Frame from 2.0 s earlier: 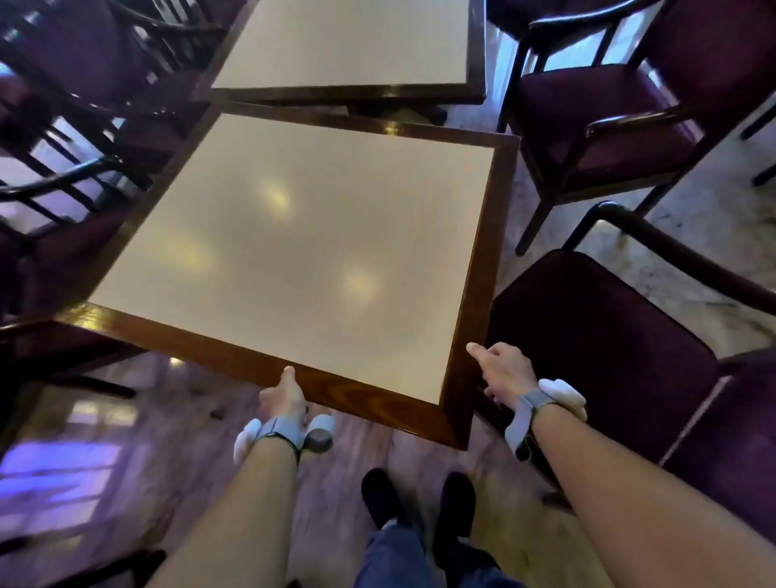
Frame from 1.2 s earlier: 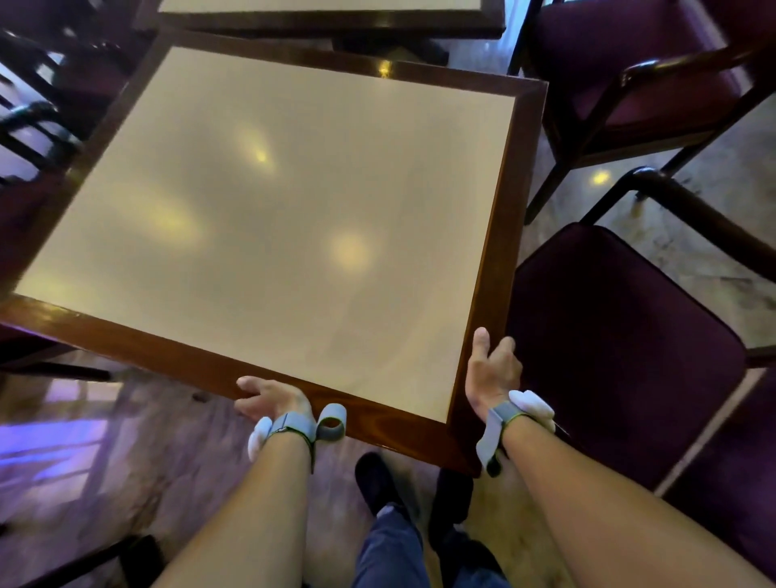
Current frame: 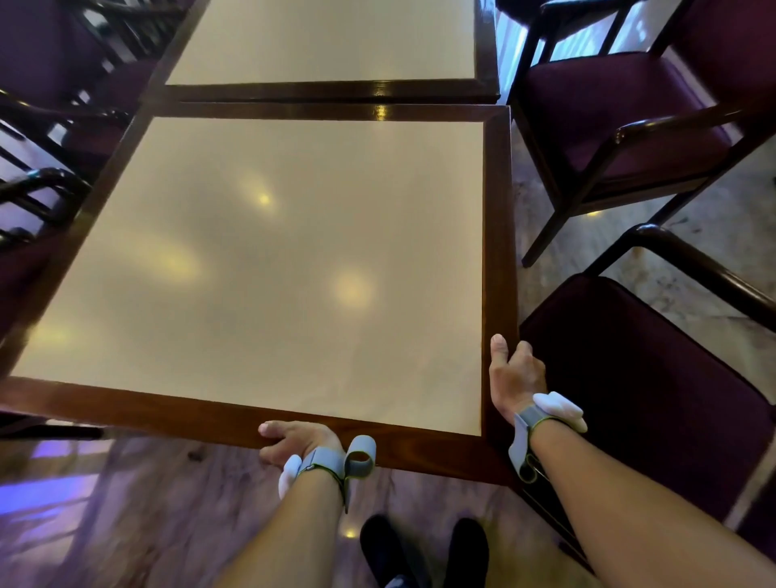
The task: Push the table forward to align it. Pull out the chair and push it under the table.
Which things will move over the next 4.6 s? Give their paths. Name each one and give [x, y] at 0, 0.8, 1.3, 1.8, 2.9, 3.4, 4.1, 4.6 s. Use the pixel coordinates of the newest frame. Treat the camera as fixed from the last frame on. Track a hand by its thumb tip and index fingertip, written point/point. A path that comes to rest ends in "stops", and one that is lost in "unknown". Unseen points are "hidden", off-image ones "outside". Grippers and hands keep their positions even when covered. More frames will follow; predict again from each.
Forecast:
square cream table with wooden rim: [285, 267] [290, 253] [467, 177] stops
purple wooden armchair: [661, 394] [661, 394] [661, 394] [661, 394] [631, 416] [645, 416] [695, 441] [701, 420]
left hand: [260, 430]/[273, 448] [266, 414]/[276, 438] [331, 402]/[309, 426] [704, 426]/[692, 443] outside outside outside outside
right hand: [502, 332]/[507, 354] [500, 324]/[512, 337] [536, 375]/[535, 389] outside outside outside outside outside

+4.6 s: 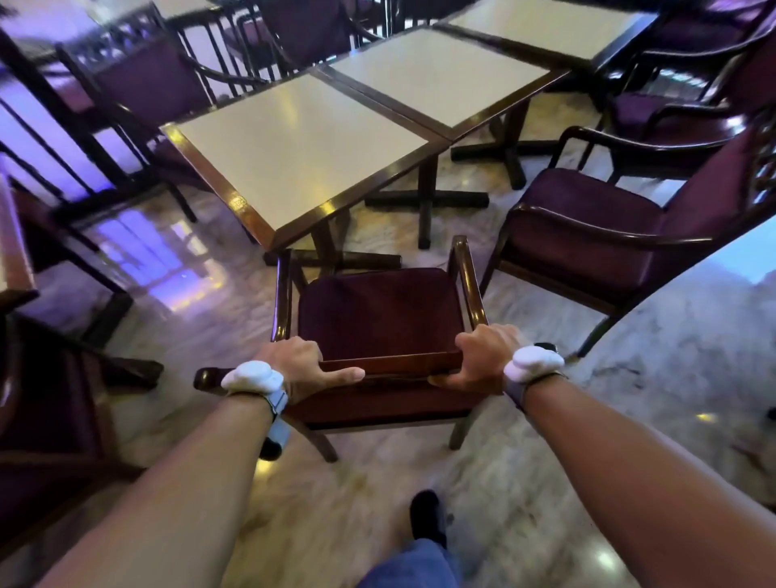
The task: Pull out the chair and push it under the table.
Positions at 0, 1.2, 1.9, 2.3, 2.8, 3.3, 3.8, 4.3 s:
purple wooden armchair: [378, 333] [469, 274] [455, 235] [449, 224] [441, 214] [440, 215] [438, 218] [452, 223]
left hand: [365, 374]/[305, 383] [534, 280]/[474, 318] [507, 230]/[457, 265] [490, 220]/[447, 250] [473, 213]/[435, 242] [464, 227]/[432, 248] [458, 238]/[433, 251] [528, 221]/[515, 182]
right hand: [430, 373]/[466, 352] [561, 263]/[561, 245] [530, 216]/[527, 203] [516, 205]/[517, 194] [505, 197]/[507, 187] [503, 198]/[507, 187] [516, 199]/[507, 180] [649, 234]/[650, 239]

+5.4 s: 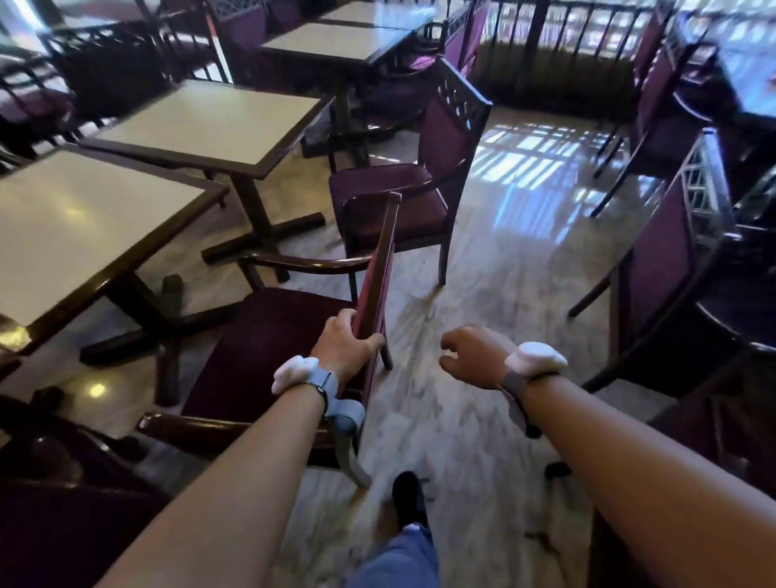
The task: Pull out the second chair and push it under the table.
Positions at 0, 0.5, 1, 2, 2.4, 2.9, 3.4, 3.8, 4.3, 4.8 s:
purple wooden armchair: [297, 352] [313, 302] [332, 298] [322, 307] [295, 302] [259, 303] [233, 304] [221, 305] [211, 308] [209, 314]
left hand: [383, 334]/[358, 314] [393, 323]/[382, 318] [379, 322]/[366, 329] [351, 331]/[342, 336] [311, 324]/[304, 328] [263, 311]/[261, 315] [232, 300]/[230, 303] [217, 293]/[214, 296] [200, 291]/[197, 295] [194, 295]/[191, 298]
right hand: [443, 356]/[446, 352] [414, 249]/[387, 228] [394, 243]/[366, 242] [384, 247]/[375, 247] [357, 244]/[351, 243] [318, 237]/[314, 235] [290, 231]/[286, 228] [275, 229]/[270, 226] [262, 228]/[259, 225] [259, 232]/[255, 229]

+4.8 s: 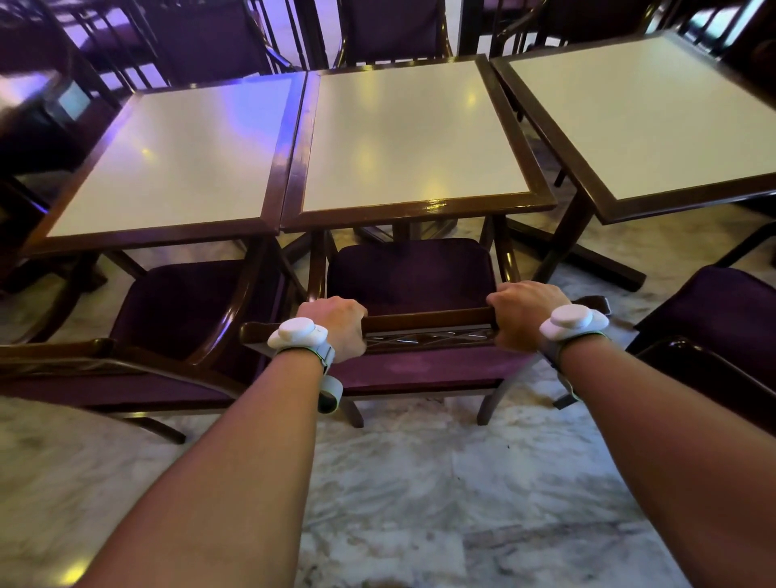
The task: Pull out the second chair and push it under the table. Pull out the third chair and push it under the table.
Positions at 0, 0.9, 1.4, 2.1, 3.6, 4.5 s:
purple wooden armchair: [412, 301] [420, 334] [339, 324] stops
purple wooden armchair: [715, 339] [715, 339] [715, 339] [715, 339] outside outside
left hand: [359, 333]/[358, 330] [406, 347]/[400, 315] [657, 473]/[648, 467] outside outside outside
right hand: [490, 330]/[492, 319] [537, 372]/[531, 329] outside/[759, 533] outside outside outside

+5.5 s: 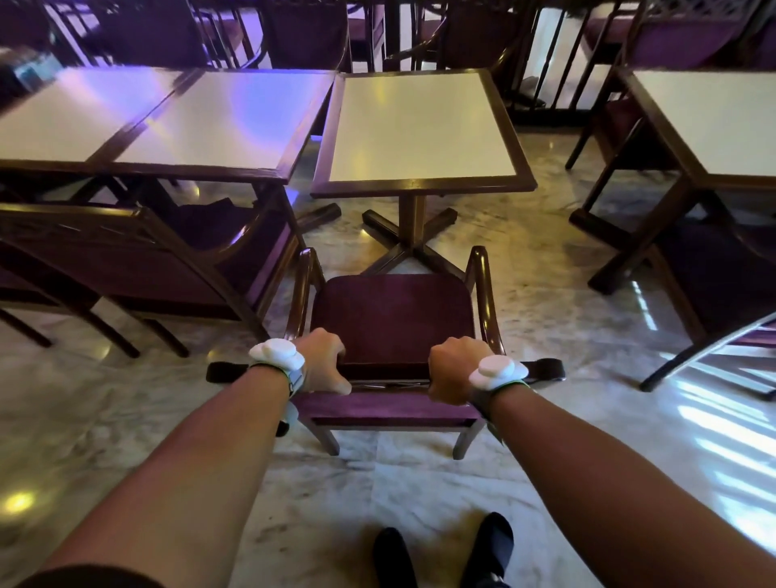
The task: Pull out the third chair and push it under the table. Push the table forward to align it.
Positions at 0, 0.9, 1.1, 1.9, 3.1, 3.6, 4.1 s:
purple wooden armchair: [390, 339] [386, 335] [369, 339] stops
left hand: [343, 389]/[328, 374] [324, 375]/[318, 372] [361, 317]/[352, 323] [525, 271]/[520, 274] [467, 179]/[472, 190] [428, 178]/[418, 204] [419, 185]/[419, 205]
right hand: [434, 384]/[441, 380] [418, 395]/[435, 380] [417, 373]/[435, 371] [618, 262]/[618, 270] [537, 165]/[551, 173] [512, 155]/[518, 173] [512, 160]/[518, 176]

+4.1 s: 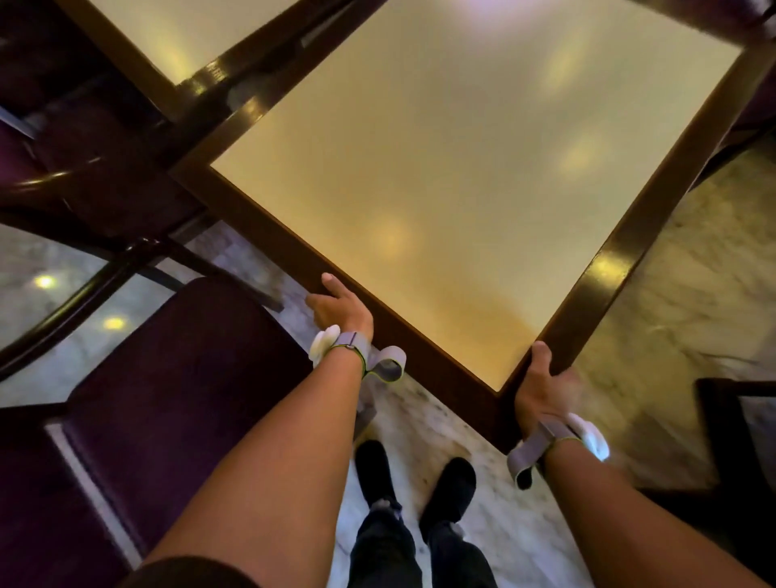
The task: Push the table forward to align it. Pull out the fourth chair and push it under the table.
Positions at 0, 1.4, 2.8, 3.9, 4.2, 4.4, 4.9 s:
purple wooden armchair: [164, 406] [164, 406] [164, 406] [164, 406] [164, 406] [164, 406] [180, 419]
square cream table with wooden rim: [479, 158] [479, 138] [464, 131] [471, 107] stops
left hand: [323, 275]/[321, 297] [302, 233]/[305, 258] [328, 277]/[320, 298] outside outside outside outside
right hand: [545, 340]/[544, 365] [501, 308]/[495, 341] [476, 344]/[494, 346] outside outside outside outside

